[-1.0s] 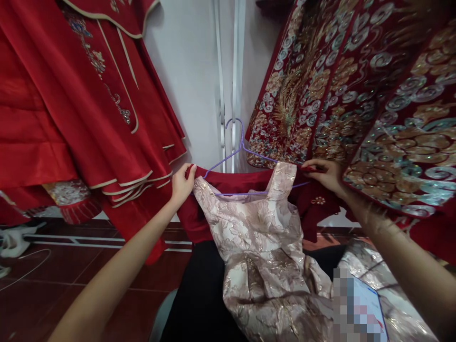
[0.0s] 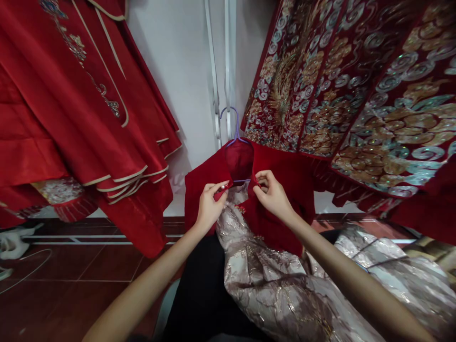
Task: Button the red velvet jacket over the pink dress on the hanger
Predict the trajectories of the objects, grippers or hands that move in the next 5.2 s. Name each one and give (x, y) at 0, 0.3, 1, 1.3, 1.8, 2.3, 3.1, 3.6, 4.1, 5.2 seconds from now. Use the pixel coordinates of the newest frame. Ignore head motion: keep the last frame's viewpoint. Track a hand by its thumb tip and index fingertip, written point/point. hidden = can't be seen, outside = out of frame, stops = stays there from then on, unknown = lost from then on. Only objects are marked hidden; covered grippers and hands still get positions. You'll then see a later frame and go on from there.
red velvet jacket: (260, 169) (250, 194) (248, 197) (248, 197) (248, 197) (249, 199) (251, 189) (252, 195) (252, 195) (249, 198)
left hand: (227, 191)/(229, 182) (234, 190)/(229, 185) (232, 191)/(233, 183) (234, 190)/(236, 186) (240, 191)/(238, 191) (240, 192)/(237, 191) (227, 197)/(234, 192) (229, 200)/(240, 201) (232, 217)/(233, 214) (217, 211)/(216, 205)
right hand: (255, 189)/(256, 179) (245, 196)/(248, 182) (243, 186)/(241, 184) (243, 186)/(241, 184) (243, 185)/(241, 183) (244, 187)/(243, 183) (239, 217)/(246, 193) (268, 201)/(264, 196) (228, 224)/(222, 215) (222, 208)/(216, 205)

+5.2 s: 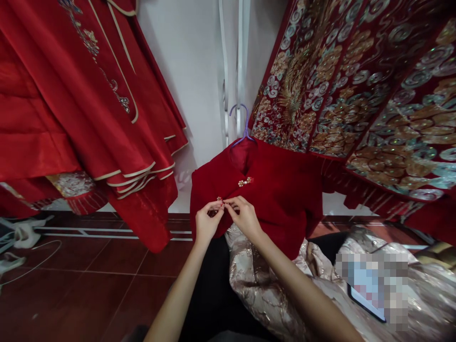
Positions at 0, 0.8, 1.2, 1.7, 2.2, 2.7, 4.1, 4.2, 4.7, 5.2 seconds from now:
left hand: (224, 208)/(223, 203) (215, 237)/(218, 227) (249, 259)/(245, 236) (230, 239)/(230, 233) (233, 236)/(230, 231) (237, 237)/(235, 230) (240, 237)/(238, 236) (240, 237)/(237, 235) (231, 221)/(230, 217) (226, 207)/(228, 206)
right hand: (229, 205)/(223, 202) (251, 237)/(249, 224) (262, 234)/(263, 228) (242, 237)/(238, 231) (239, 233)/(237, 231) (239, 234)/(237, 232) (243, 234)/(243, 231) (243, 234)/(243, 232) (247, 240)/(248, 237) (254, 245)/(253, 241)

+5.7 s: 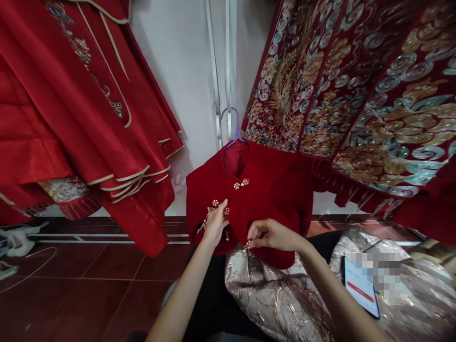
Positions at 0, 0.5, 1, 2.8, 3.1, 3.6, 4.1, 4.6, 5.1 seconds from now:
red velvet jacket: (250, 199) (253, 200) (251, 201) (246, 174) (246, 181) (210, 226) stops
pink brocade dress: (267, 285) (267, 285) (267, 285) (267, 285) (263, 255) (264, 255) (267, 261) stops
left hand: (229, 202)/(234, 206) (243, 186)/(244, 182) (242, 186)/(244, 188) (206, 182)/(197, 179) (197, 170)/(195, 179) (194, 172)/(198, 169) (212, 184)/(217, 183) (206, 178)/(214, 181) (206, 179)/(216, 182)
right hand: (250, 246)/(250, 241) (264, 249)/(262, 243) (251, 189)/(253, 180) (276, 157)/(286, 160) (284, 168)/(293, 177) (294, 154)/(294, 157) (294, 192)/(294, 193) (317, 187)/(317, 189) (325, 188)/(323, 188)

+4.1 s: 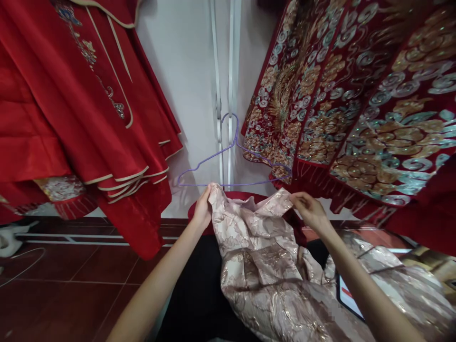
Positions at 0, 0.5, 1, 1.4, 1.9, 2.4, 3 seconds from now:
left hand: (211, 187)/(216, 186) (205, 181)/(214, 184) (206, 182)/(215, 185) (206, 182)/(215, 185) (208, 185)/(216, 187) (188, 185)/(190, 186) (187, 183)/(189, 183)
right hand: (292, 198)/(291, 199) (314, 193)/(313, 195) (322, 194)/(319, 194) (311, 179)/(310, 181) (286, 168)/(285, 168) (285, 161)/(292, 171) (286, 160)/(296, 170)

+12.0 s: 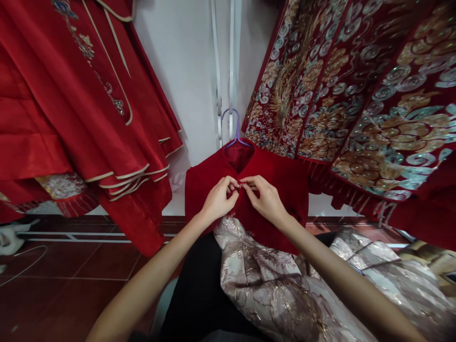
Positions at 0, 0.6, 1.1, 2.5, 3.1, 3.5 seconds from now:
left hand: (235, 192)/(238, 188) (239, 190)/(239, 191) (234, 192)/(237, 189) (216, 212)/(232, 213) (221, 211)/(210, 204) (218, 209)/(213, 203)
right hand: (247, 187)/(241, 183) (244, 188)/(252, 179) (247, 200)/(246, 184) (232, 225)/(229, 220) (228, 215)/(228, 209) (224, 205)/(221, 202)

